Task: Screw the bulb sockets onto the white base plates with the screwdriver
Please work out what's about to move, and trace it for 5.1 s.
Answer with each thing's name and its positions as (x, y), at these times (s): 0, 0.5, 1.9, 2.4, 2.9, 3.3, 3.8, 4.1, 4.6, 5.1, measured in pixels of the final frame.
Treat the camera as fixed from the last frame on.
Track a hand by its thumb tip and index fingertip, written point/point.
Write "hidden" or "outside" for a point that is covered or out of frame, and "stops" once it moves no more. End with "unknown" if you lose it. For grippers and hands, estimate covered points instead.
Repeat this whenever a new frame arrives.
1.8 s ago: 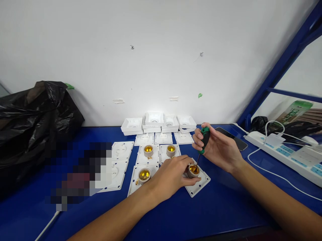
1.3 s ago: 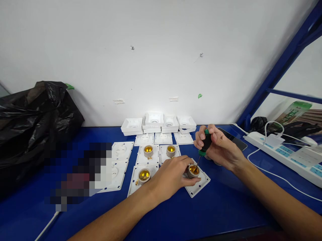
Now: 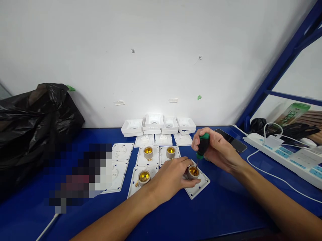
green and black screwdriver: (202, 147) (204, 151) (204, 145) (201, 137) (197, 146) (196, 160) (195, 138) (189, 153) (186, 157) (193, 151)
white base plate with brass socket: (195, 179) (195, 180) (195, 180) (178, 183) (172, 181) stops
left hand: (201, 183)/(193, 175) (201, 183)/(194, 173) (201, 184)/(192, 175) (182, 188)/(179, 179) (177, 184)/(176, 170) (178, 184)/(176, 169) (159, 143)/(161, 143) (160, 142)/(161, 144) (159, 142)/(160, 145) (161, 143)/(162, 148)
right hand: (209, 135)/(200, 137) (211, 150)/(205, 142) (209, 135)/(202, 132) (205, 123)/(199, 123) (195, 136)/(190, 132) (185, 141)/(182, 144) (188, 138)/(185, 139) (179, 158)/(177, 154) (177, 167)/(175, 158) (191, 150)/(183, 147)

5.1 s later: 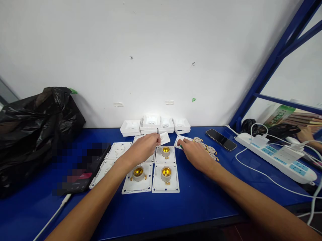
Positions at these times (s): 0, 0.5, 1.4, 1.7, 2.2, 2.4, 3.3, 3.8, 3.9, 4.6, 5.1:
green and black screwdriver: (185, 149) (191, 144) hidden hidden (182, 140) (186, 142) (188, 170) (190, 134) (192, 135) (188, 141) (186, 147)
white base plate with brass socket: (166, 177) (166, 177) (167, 167) (166, 157) (164, 152) stops
white base plate with brass socket: (166, 154) (166, 154) (165, 148) (164, 141) hidden hidden (164, 139) stops
white square base plate: (164, 139) (162, 134) (154, 128) (154, 127) (166, 134) (168, 134) (167, 177) stops
white square base plate: (182, 141) (181, 146) (183, 158) (183, 163) (183, 163) (183, 163) (183, 163) (183, 163) (183, 163) (189, 161) (189, 168)
left hand: (157, 142)/(158, 147) (156, 142)/(158, 145) (147, 134)/(151, 135) (146, 134)/(150, 135) (153, 145)/(162, 145) (162, 144)/(163, 146) (168, 155)/(167, 151) (168, 154)/(169, 146) (171, 159)/(170, 151) (171, 162)/(169, 163) (170, 163)/(170, 163)
right hand: (184, 148)/(177, 146) (187, 148)/(187, 151) (165, 170)/(164, 163) (164, 159)/(163, 152) (170, 145)/(170, 133) (173, 143)/(175, 143) (175, 175)/(173, 173) (183, 128)/(187, 135) (184, 131)/(189, 137) (180, 135)/(184, 141) (178, 141)/(182, 146)

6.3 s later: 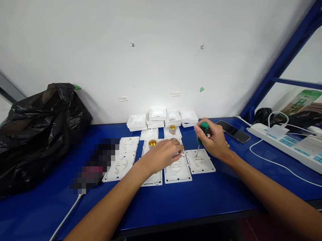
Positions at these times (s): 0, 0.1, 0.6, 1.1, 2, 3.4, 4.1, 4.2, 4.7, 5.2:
green and black screwdriver: (202, 133) (202, 133) (198, 137) (198, 136) (202, 134) (203, 135) (202, 135) (201, 136) (205, 132) (213, 130)
right hand: (194, 127)/(198, 133) (193, 127)/(198, 133) (189, 133)/(192, 136) (192, 135)/(193, 127) (196, 129)/(200, 124) (201, 127)/(202, 127) (194, 133)/(199, 132) (193, 133)/(198, 132) (197, 127)/(199, 127) (211, 119)/(213, 123)

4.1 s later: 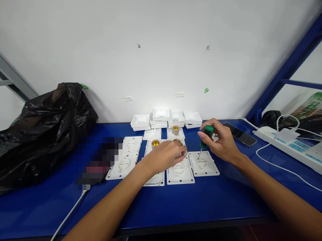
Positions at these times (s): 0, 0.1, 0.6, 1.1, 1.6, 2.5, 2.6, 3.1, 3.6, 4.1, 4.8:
green and black screwdriver: (206, 137) (206, 137) (209, 134) (218, 132) (216, 133) (217, 133) (217, 133) (230, 123) (233, 120) (234, 118) (231, 120)
ceramic bulb socket with brass insert: hidden hidden hidden hidden hidden hidden hidden (227, 153) (229, 151) (229, 154) (232, 162)
left hand: (184, 155)/(183, 159) (184, 155)/(182, 159) (184, 155)/(182, 159) (189, 157)/(184, 159) (200, 168)/(195, 168) (202, 169)/(193, 170) (202, 169)/(194, 170) (199, 166)/(195, 167) (226, 160)/(225, 157) (226, 158)/(227, 157) (233, 175)/(237, 173)
right hand: (198, 134)/(203, 133) (197, 134)/(202, 133) (201, 128)/(203, 128) (216, 121)/(218, 124) (212, 122)/(215, 127) (213, 123)/(215, 127) (214, 122)/(217, 126) (235, 110)/(236, 117) (238, 107)/(239, 115) (240, 106)/(241, 114) (236, 108)/(236, 116)

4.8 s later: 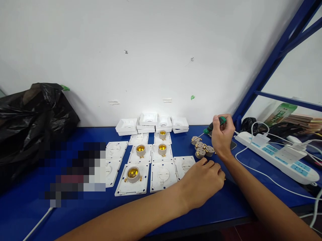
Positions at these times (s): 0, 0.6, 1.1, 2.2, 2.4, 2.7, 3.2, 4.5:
green and black screwdriver: (212, 127) (212, 127) (208, 129) (209, 128) (210, 128) (210, 129) (210, 129) (200, 136)
white square base plate: (164, 176) (163, 173) (157, 174) stops
white square base plate: (185, 165) (185, 165) (185, 165) (182, 163) (190, 167) (187, 159) (183, 154) (183, 154)
ceramic bulb socket with brass insert: (214, 167) (216, 176) (216, 176) (216, 176) (216, 176) (216, 176) (217, 175) (169, 157)
left hand: (214, 179)/(218, 178) (177, 190)/(181, 178) (162, 191)/(167, 186) (210, 187)/(210, 168) (197, 180)/(197, 167) (191, 168)/(192, 163) (214, 188)/(225, 182) (176, 166)/(179, 151)
right hand: (216, 116)/(216, 123) (214, 117)/(214, 124) (211, 118)/(212, 124) (212, 117)/(213, 124) (211, 117)/(212, 124) (210, 118)/(211, 124) (211, 118)/(212, 124) (199, 125)/(202, 131)

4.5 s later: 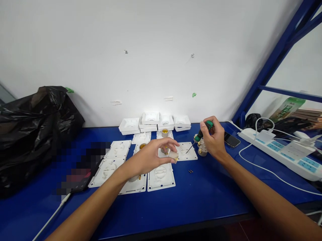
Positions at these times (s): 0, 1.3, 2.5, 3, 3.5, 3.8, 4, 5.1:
green and black screwdriver: (201, 133) (200, 134) (188, 133) (190, 140) (187, 143) (187, 145) (185, 146) (190, 141)
white square base plate: (161, 175) (161, 175) (162, 181) (167, 180) (169, 181) stops
ceramic bulb socket with brass insert: (172, 155) (159, 173) (166, 172) (167, 174) stops
left hand: (178, 163)/(181, 149) (153, 177)/(170, 176) (162, 182)/(173, 174) (169, 189)/(173, 175) (176, 191)/(176, 178) (176, 193)/(175, 178) (174, 195)/(178, 174) (174, 190)/(174, 175)
right hand: (201, 123)/(203, 129) (199, 124)/(203, 130) (187, 122)/(190, 127) (186, 130)/(190, 134) (183, 136)/(186, 138) (182, 138)/(185, 140) (176, 146)/(179, 137) (183, 139)/(185, 131)

